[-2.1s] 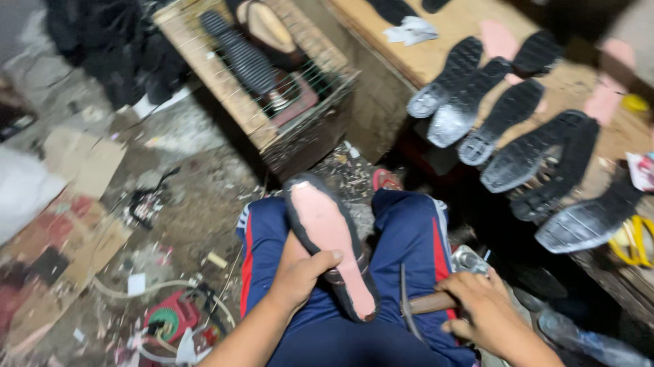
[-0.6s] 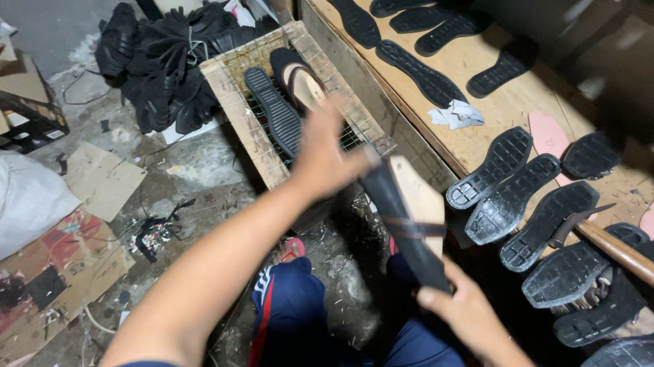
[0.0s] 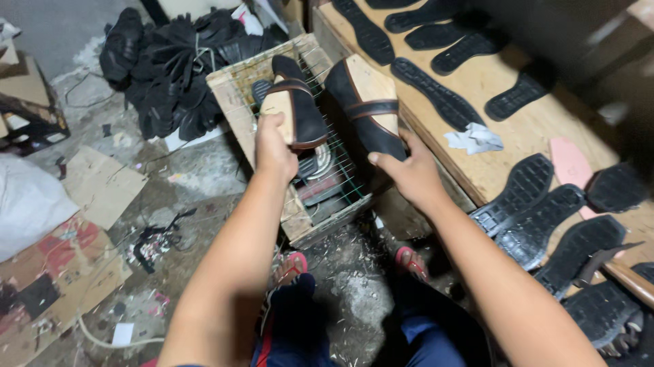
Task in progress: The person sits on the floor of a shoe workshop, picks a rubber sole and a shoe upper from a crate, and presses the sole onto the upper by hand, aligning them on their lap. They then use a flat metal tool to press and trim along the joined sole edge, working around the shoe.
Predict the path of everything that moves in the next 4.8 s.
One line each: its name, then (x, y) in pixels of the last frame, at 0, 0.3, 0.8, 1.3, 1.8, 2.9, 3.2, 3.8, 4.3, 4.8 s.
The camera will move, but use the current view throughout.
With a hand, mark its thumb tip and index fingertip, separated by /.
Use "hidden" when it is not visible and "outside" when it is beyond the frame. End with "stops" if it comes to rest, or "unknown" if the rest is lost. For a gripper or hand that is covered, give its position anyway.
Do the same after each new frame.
black strap shoe on a last: (366, 108) (324, 94) (308, 102) (312, 105) stops
black strap shoe on a last: (292, 104) (238, 162) (274, 268) (288, 240) (290, 260) outside outside outside hidden hidden
left hand: (283, 90)/(287, 67) (204, 183)/(240, 157) (248, 270)/(290, 267) (261, 247)/(310, 244) (262, 262)/(312, 254) outside/(319, 351) outside/(301, 355) outside/(303, 331) (313, 300)/(311, 279) (307, 297)/(308, 285)
right hand: (367, 149)/(391, 122) (319, 135)/(352, 91) (302, 139)/(329, 91) (327, 136)/(351, 103) (401, 315)/(406, 297) outside outside (419, 249)/(424, 221) (422, 61)/(425, 52) (473, 43)/(481, 35)

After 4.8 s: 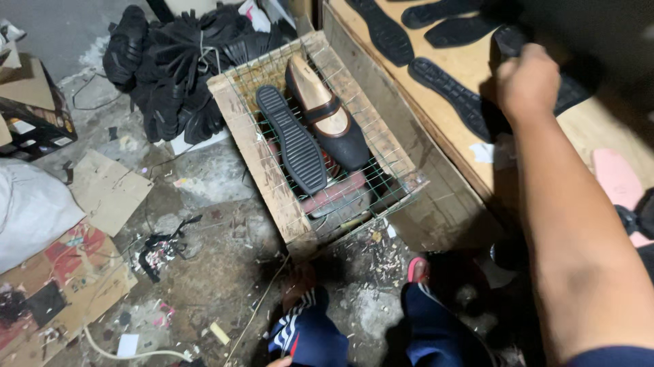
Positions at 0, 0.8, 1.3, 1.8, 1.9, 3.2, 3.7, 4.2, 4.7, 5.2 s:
black ribbed rubber sole: (291, 139) (290, 130) (142, 215) (225, 273) (236, 277) (293, 297) (220, 263) (259, 206) (246, 220) (251, 220)
black ribbed rubber sole: (510, 46) (413, 221) (283, 116) (287, 137) (293, 137) stops
left hand: (312, 321)/(313, 305) (325, 169)/(311, 169) (74, 258)/(105, 239) (168, 311)/(193, 298) (179, 311)/(203, 295) (284, 353)/(280, 329) (215, 269)/(214, 258) (269, 203)/(255, 190) (264, 180)/(268, 169) (270, 176)/(274, 167)
right hand: (510, 40)/(519, 31) (487, 242)/(473, 211) (306, 141)/(301, 125) (314, 162)/(303, 150) (317, 162)/(311, 150) (309, 314)/(303, 275) (417, 354)/(423, 309) (443, 357)/(456, 326) stops

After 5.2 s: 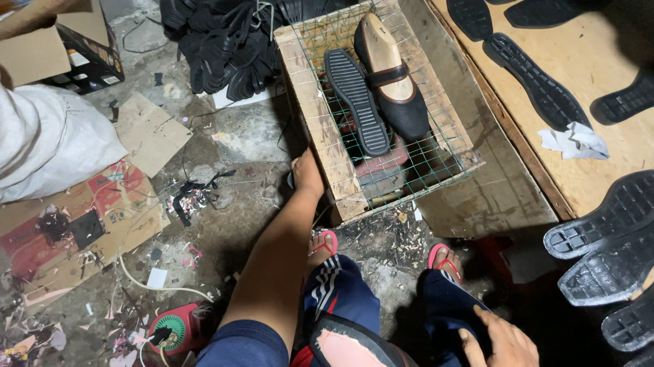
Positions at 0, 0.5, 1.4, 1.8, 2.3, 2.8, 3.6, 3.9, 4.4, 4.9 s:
black ribbed rubber sole: (291, 179) (294, 180) (296, 159) (297, 148) (280, 167) (292, 154) (299, 147) (300, 147) (285, 157) (333, 257)
left hand: (323, 137)/(326, 129) (324, 140)/(322, 129) (328, 134)/(325, 127) (307, 132)/(280, 126) (291, 137)/(300, 134) (324, 129)/(337, 130) (330, 124)/(351, 119) (330, 120)/(351, 113) (308, 126)/(322, 128) (343, 293)/(353, 262)
right hand: (461, 330)/(478, 307) (462, 331)/(479, 309) (463, 331)/(480, 309) (465, 331)/(480, 309) (393, 218)/(404, 189) (386, 194)/(396, 166) (380, 197)/(389, 167) unknown

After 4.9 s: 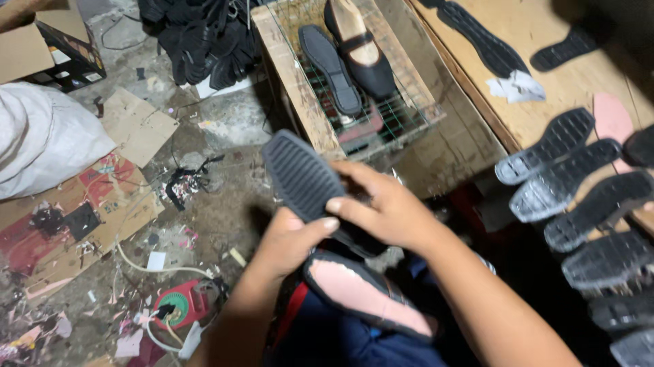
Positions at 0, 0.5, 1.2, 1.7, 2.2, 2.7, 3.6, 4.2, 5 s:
black strap shoe on a last: (368, 298) (366, 298) (329, 262) (324, 262) (324, 256) (327, 256) (326, 257) (316, 267) (303, 280)
black ribbed rubber sole: (317, 191) (506, 292) (368, 309) (350, 298) (345, 280) (336, 281) (333, 283) (325, 293) (309, 298)
left hand: (327, 221)/(334, 196) (334, 282)/(324, 262) (334, 278)/(327, 225) (307, 269)/(317, 222) (313, 292)/(318, 222) (326, 283)/(321, 221) (320, 273)/(317, 220) (309, 273)/(308, 227) (287, 268)/(282, 240)
right hand: (339, 204)/(337, 167) (525, 306)/(501, 260) (378, 319)/(370, 291) (362, 311)/(352, 281) (356, 294)/(351, 273) (353, 288)/(348, 269) (349, 286)/(344, 264) (342, 295)/(336, 274) (335, 312)/(327, 291)

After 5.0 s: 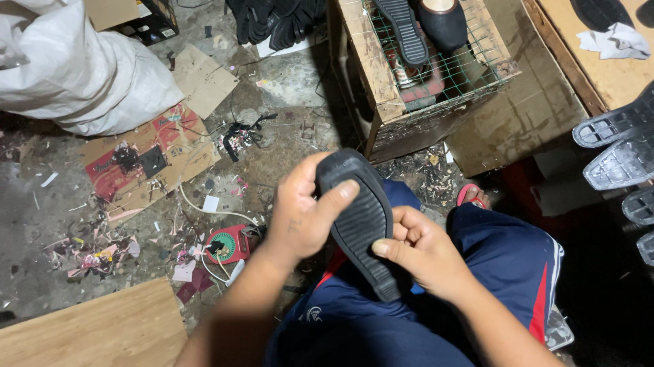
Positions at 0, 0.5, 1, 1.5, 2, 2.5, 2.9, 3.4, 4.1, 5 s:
black strap shoe on a last: (358, 212) (427, 221) (441, 238) (439, 244) (429, 242) (432, 242) (434, 258) (456, 267) (432, 246) (432, 248)
black ribbed rubber sole: (363, 226) (431, 215) (445, 226) (442, 235) (428, 258) (432, 258) (426, 273) (458, 291) (433, 281) (434, 280)
left hand: (351, 187)/(349, 163) (344, 174)/(349, 176) (381, 189)/(390, 189) (378, 195)/(383, 196) (397, 243)/(373, 190) (403, 239)/(374, 188) (464, 245)/(435, 222) (489, 220)/(503, 261) (455, 189)/(466, 210) (451, 191)/(462, 210)
right hand: (383, 249)/(376, 230) (526, 245)/(509, 214) (530, 246)/(513, 235) (513, 263)/(508, 247) (482, 313)/(489, 279) (477, 315)/(491, 278) (460, 320)/(474, 289) (525, 303)/(542, 262) (464, 288)/(473, 255) (468, 282)/(477, 253)

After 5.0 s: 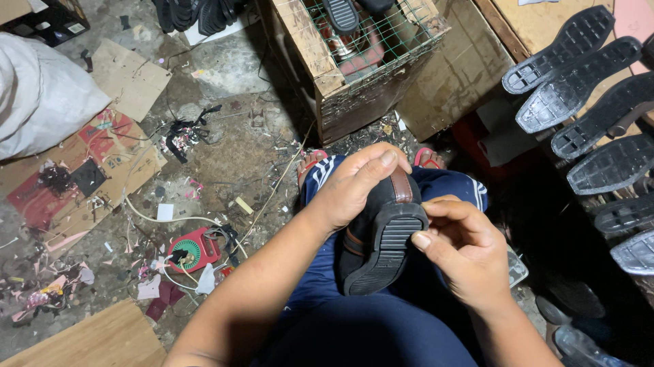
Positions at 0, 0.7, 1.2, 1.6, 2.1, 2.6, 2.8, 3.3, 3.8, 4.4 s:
black ribbed rubber sole: (388, 247) (389, 250) (382, 255) (377, 258) (407, 232) (386, 239) (385, 238) (385, 239) (384, 235) (388, 227)
left hand: (390, 156)/(406, 173) (389, 180)/(407, 174) (397, 256)/(397, 194) (392, 252)/(391, 198) (404, 241)/(379, 185) (382, 247)/(381, 197) (381, 245)/(379, 200) (376, 246)/(376, 207) (343, 242)/(345, 209) (346, 218)/(344, 195)
right hand: (420, 241)/(425, 212) (418, 247)/(426, 221) (408, 262)/(415, 232) (405, 264)/(410, 234) (419, 246)/(424, 207) (394, 246)/(399, 222) (391, 247)/(398, 225) (385, 248)/(396, 229) (370, 247)/(378, 226) (371, 232)/(380, 213)

